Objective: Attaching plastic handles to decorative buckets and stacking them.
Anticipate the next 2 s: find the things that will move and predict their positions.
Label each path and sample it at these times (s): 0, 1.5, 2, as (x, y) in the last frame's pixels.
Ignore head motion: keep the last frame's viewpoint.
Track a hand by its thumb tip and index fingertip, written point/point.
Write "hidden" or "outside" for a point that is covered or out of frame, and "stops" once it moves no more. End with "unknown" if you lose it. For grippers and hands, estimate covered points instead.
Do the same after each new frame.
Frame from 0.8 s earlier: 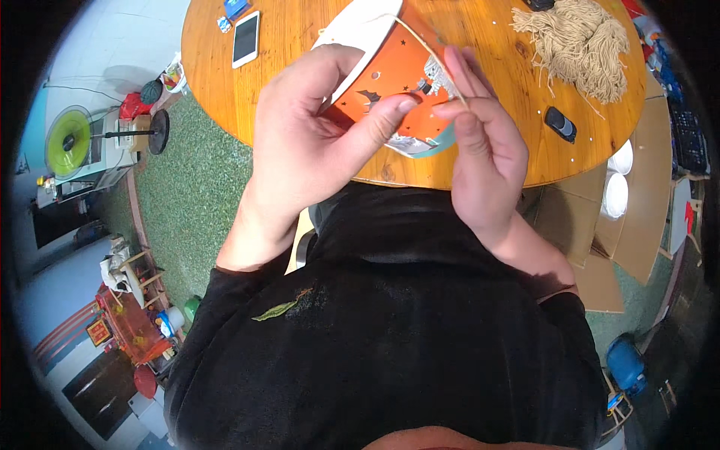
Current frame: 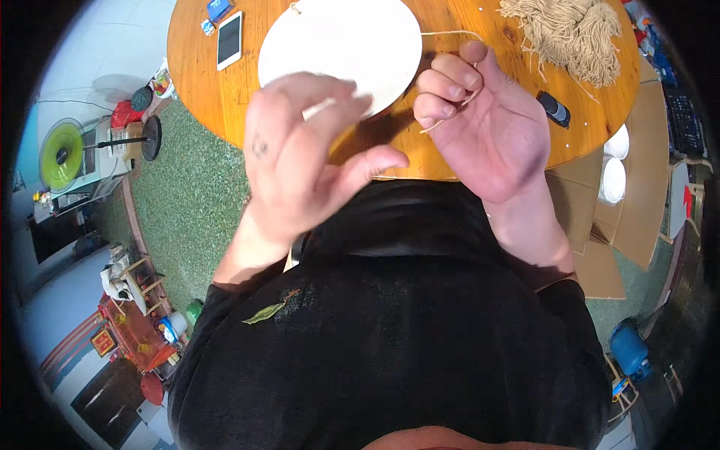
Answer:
orange decorative bucket with white interior: (340, 47) (355, 50) (369, 53)
beige cord handle: (477, 40) (462, 73) (450, 74)
left hand: (398, 161)/(365, 94) (400, 121)/(399, 90) (399, 117)/(400, 90)
right hand: (487, 53)/(478, 50) (438, 120)/(448, 118) (422, 112)/(433, 111)

